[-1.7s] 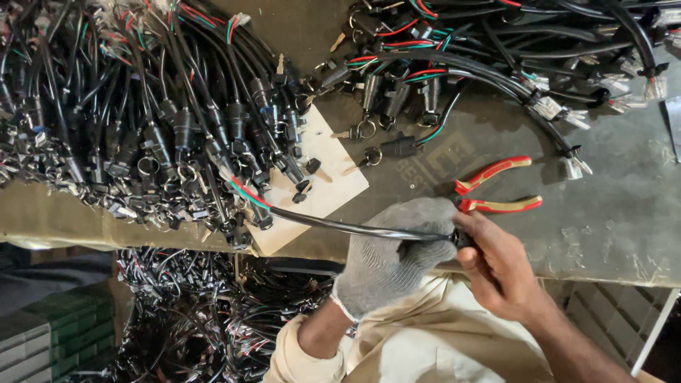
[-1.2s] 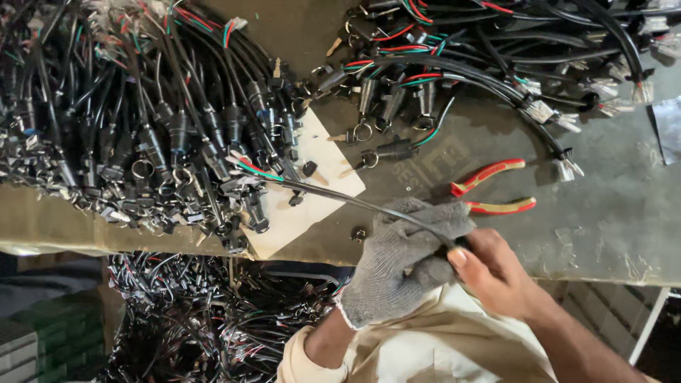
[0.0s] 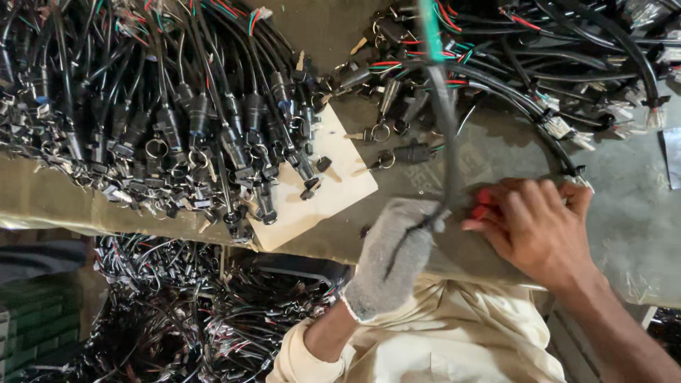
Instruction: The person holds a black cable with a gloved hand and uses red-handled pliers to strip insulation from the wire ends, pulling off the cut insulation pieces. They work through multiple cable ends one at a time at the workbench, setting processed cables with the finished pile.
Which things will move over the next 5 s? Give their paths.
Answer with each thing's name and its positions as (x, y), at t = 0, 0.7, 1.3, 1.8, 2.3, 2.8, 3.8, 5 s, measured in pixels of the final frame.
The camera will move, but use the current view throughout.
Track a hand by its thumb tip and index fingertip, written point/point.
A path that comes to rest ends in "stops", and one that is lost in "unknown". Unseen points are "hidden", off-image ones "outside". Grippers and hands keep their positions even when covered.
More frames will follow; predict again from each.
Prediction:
red and yellow pliers: (482, 206) (478, 237) (474, 248) (483, 254) (474, 253) (468, 248) (493, 188) (493, 188)
black cable with key switch: (449, 149) (504, 192) (462, 170) (486, 165) (503, 172) (498, 182) hidden hidden
black cable with key switch: (479, 76) (479, 76) (479, 76) (479, 76) (479, 76) (479, 76) (496, 218) (391, 241)
left hand: (418, 236)/(426, 224) (447, 271)/(442, 211) (456, 277)/(429, 218) (422, 260)/(429, 221) (447, 280)/(445, 222) (440, 263)/(436, 201) (419, 237)/(406, 187) (399, 245)/(433, 245)
right hand: (474, 231)/(492, 192) (476, 238)/(476, 217) (463, 258)/(472, 229) (466, 263)/(486, 241) (458, 257)/(470, 235) (454, 255)/(468, 227) (555, 153)/(542, 155) (442, 272)/(451, 243)

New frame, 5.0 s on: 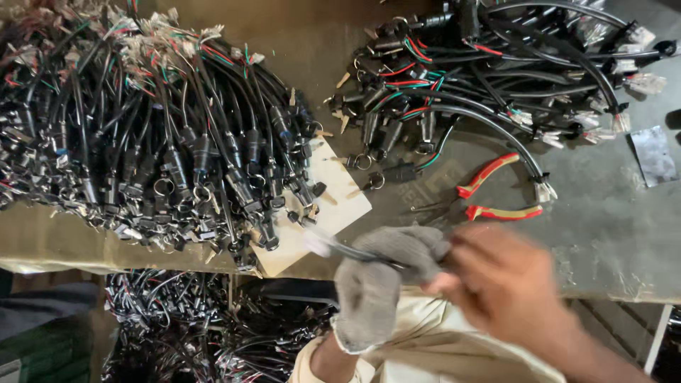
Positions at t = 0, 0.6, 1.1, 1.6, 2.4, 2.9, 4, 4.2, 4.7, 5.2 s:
red and yellow pliers: (479, 200) (479, 200) (479, 200) (479, 200) (479, 200) (479, 200) (479, 200) (479, 200) (479, 200) (496, 212)
black cable with key switch: (383, 259) (518, 289) (403, 198) (355, 254) (361, 230) (357, 216) (355, 255) (351, 332) (373, 149) (448, 165)
left hand: (389, 261)/(423, 259) (510, 314)/(497, 283) (424, 263)/(433, 250) (438, 266)/(414, 239) (445, 262)/(429, 231) (428, 256)/(411, 216) (445, 293)/(451, 256) (439, 313)/(443, 287) (428, 249)/(420, 206) (423, 265)/(428, 248)
right hand: (436, 285)/(441, 256) (652, 340)/(639, 344) (447, 258)/(422, 244) (460, 265)/(448, 235) (447, 266)/(441, 236) (436, 263)/(435, 234) (438, 284)/(443, 286) (441, 305)/(416, 291) (442, 267)/(441, 218) (484, 232)/(491, 205)

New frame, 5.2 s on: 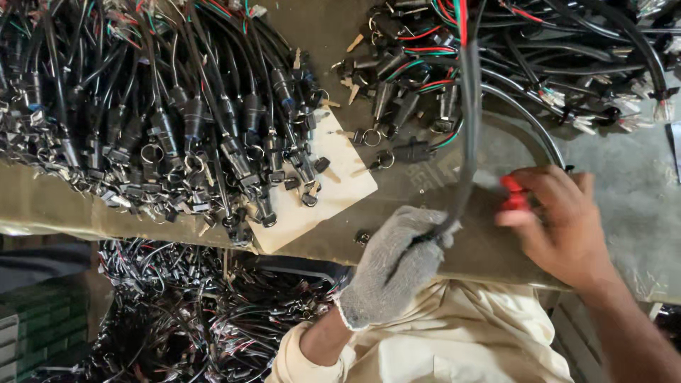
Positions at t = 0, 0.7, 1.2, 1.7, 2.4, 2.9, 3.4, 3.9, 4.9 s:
red and yellow pliers: (512, 198) (488, 248) (475, 242) (478, 248) (485, 257) (479, 191) (488, 194) stops
black cable with key switch: (469, 144) (503, 169) (463, 141) (508, 145) (521, 199) (266, 96) hidden hidden hidden
black cable with key switch: (503, 97) (503, 97) (503, 97) (503, 97) (503, 97) (503, 97) (490, 166) (499, 233) (434, 239)
left hand: (431, 251)/(438, 233) (465, 291)/(450, 220) (450, 274)/(433, 209) (433, 260)/(419, 217) (457, 305)/(463, 239) (284, 174)/(244, 139) (410, 207)/(387, 151) (458, 255)/(472, 249) (381, 204)/(392, 182)
right hand: (494, 218)/(504, 189) (474, 246)/(466, 210) (463, 253)/(468, 221) (470, 257)/(483, 233) (458, 261)/(460, 226) (456, 197)/(485, 147) (517, 151)/(513, 152) (527, 208)/(479, 189) (431, 248)/(436, 230)

